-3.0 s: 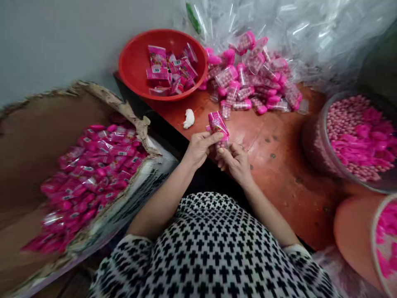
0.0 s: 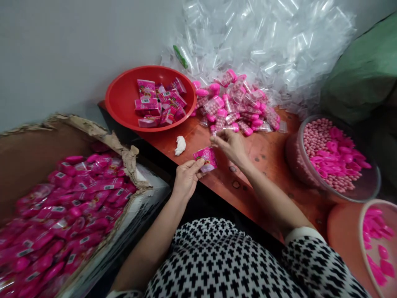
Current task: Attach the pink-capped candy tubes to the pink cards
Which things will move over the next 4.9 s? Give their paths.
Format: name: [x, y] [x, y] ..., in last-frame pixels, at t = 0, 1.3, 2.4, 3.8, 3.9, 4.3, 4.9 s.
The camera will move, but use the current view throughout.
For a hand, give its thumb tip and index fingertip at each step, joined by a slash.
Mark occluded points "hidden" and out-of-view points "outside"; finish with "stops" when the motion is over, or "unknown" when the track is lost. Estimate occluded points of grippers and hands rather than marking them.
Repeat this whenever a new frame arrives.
pink-capped candy tube: hidden [218, 164] [221, 169] [222, 172] [222, 173] [219, 174] hidden
pink printed card sleeve: [205, 159] [198, 155] [200, 154] [214, 153] [215, 154] [208, 161] hidden
left hand: [207, 159]/[204, 163] [197, 152]/[198, 155] [198, 152]/[201, 155] [224, 164]/[220, 170] [225, 164]/[221, 172] [219, 171]/[215, 176] [215, 162]/[213, 155]
right hand: [210, 136]/[215, 138] [225, 165]/[220, 153] [223, 172]/[220, 172] [220, 171]/[219, 174] [220, 171]/[219, 174] [219, 171]/[222, 167] [227, 162]/[228, 163]

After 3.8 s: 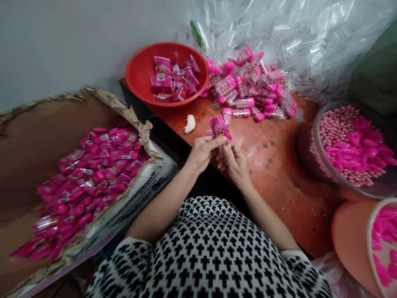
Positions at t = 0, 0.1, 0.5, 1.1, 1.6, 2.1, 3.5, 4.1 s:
pink printed card sleeve: [220, 127] [221, 129] [213, 135] hidden hidden hidden hidden hidden
pink-capped candy tube: [226, 117] [226, 117] [226, 117] [226, 117] [226, 117] [226, 117] [226, 122] [229, 143]
pink printed card sleeve: hidden hidden hidden [214, 137] [215, 137] [219, 140] [197, 128] [204, 132]
left hand: [229, 138]/[224, 146] [230, 139]/[225, 147] [222, 144]/[218, 150] [220, 142]/[220, 135] [216, 139]/[219, 139] [217, 138]/[217, 136] [197, 128]/[197, 129] [202, 129]/[204, 131]
right hand: [224, 146]/[223, 151] [224, 146]/[223, 151] [223, 145]/[227, 144] [232, 138]/[233, 142] [227, 137]/[228, 142] [223, 134]/[228, 129] [222, 128]/[225, 120] [221, 148]/[227, 133]

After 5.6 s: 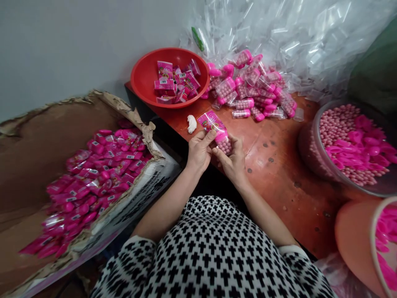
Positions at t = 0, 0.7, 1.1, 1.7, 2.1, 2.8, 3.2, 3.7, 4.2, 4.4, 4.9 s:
pink-capped candy tube: [223, 142] [223, 144] [222, 142] [221, 140] [224, 143] [224, 149] [224, 152] [223, 148] hidden hidden hidden
pink printed card sleeve: [211, 124] [210, 122] [212, 122] [211, 121] [212, 126] [212, 133] [216, 138] [218, 133] [214, 135] [218, 132] [213, 145]
left hand: [218, 131]/[215, 131] [219, 133]/[212, 139] [221, 134]/[215, 138] [223, 132]/[216, 138] [223, 135]/[215, 144] [226, 141]/[220, 146] [229, 150]/[227, 148] [224, 145]/[220, 154] [222, 143]/[218, 152] [223, 145]/[217, 153] [225, 152]/[219, 159]

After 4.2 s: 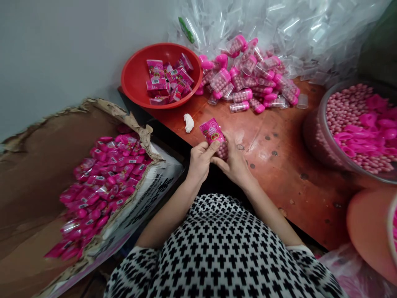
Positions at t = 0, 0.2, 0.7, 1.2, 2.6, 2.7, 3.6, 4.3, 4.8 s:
pink-capped candy tube: hidden hidden hidden hidden [225, 136] [224, 135] [220, 134] [201, 134] hidden
pink printed card sleeve: [212, 132] [215, 128] [212, 143] [210, 140] [222, 134] [224, 130] [216, 120] [194, 123] hidden
left hand: [220, 140]/[217, 150] [221, 143]/[217, 151] [224, 149]/[219, 157] [222, 140]/[220, 148] [228, 145]/[226, 148] [228, 144]/[227, 146] [226, 132]/[224, 134] [202, 135]/[204, 139] [215, 138]/[212, 128]

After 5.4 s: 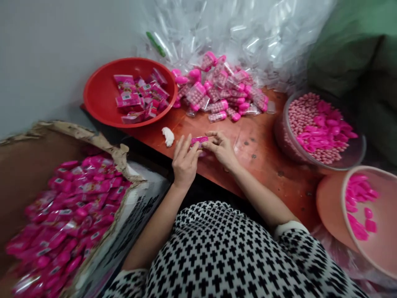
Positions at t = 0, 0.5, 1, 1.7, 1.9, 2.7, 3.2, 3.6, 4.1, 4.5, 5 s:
pink-capped candy tube: [233, 114] [233, 114] [228, 131] [229, 135] [219, 152] [209, 155] [211, 156] [210, 156] [204, 159] [112, 165] hidden
pink printed card sleeve: [199, 142] [197, 146] [195, 147] [193, 146] [195, 144] [197, 141] [202, 139] [199, 140] [196, 145] [96, 162] hidden
left hand: [202, 152]/[198, 142] [198, 148]/[196, 151] [189, 141]/[188, 147] [188, 143]/[189, 145] [188, 141]/[191, 143] [205, 144]/[205, 148] [211, 147]/[211, 151] [210, 146]/[209, 151] [207, 152]/[205, 159] [101, 174]/[132, 154] [201, 151]/[201, 145]
right hand: [202, 142]/[207, 135] [213, 129]/[213, 127] [234, 130]/[232, 127] [227, 145]/[233, 141] [217, 156]/[221, 158] [205, 161]/[209, 159] [206, 159]/[211, 158] [205, 161]/[209, 159] [207, 165]/[209, 157] [198, 161]/[204, 157] [207, 153]/[212, 156]

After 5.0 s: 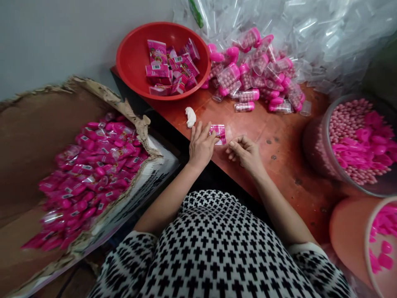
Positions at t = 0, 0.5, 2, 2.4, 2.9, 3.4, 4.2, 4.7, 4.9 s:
pink-capped candy tube: [244, 106] [244, 106] [243, 109] [254, 111] [222, 143] [218, 145] [224, 144] [223, 150] [224, 149]
pink printed card sleeve: [217, 134] [225, 132] [202, 135] [199, 135] [199, 134] [206, 131] [219, 126] [225, 129] [224, 129]
left hand: [220, 140]/[221, 134] [222, 140]/[217, 129] [201, 131]/[200, 135] [200, 131]/[199, 135] [201, 130]/[201, 132] [210, 129]/[211, 134] [228, 136]/[225, 141] [231, 141]/[226, 148] [228, 137]/[227, 145]
right hand: [229, 142]/[232, 147] [227, 133]/[231, 125] [248, 101]/[259, 103] [250, 116]/[259, 104] [220, 151]/[221, 150] [217, 149]/[219, 151] [221, 147]/[222, 151] stops

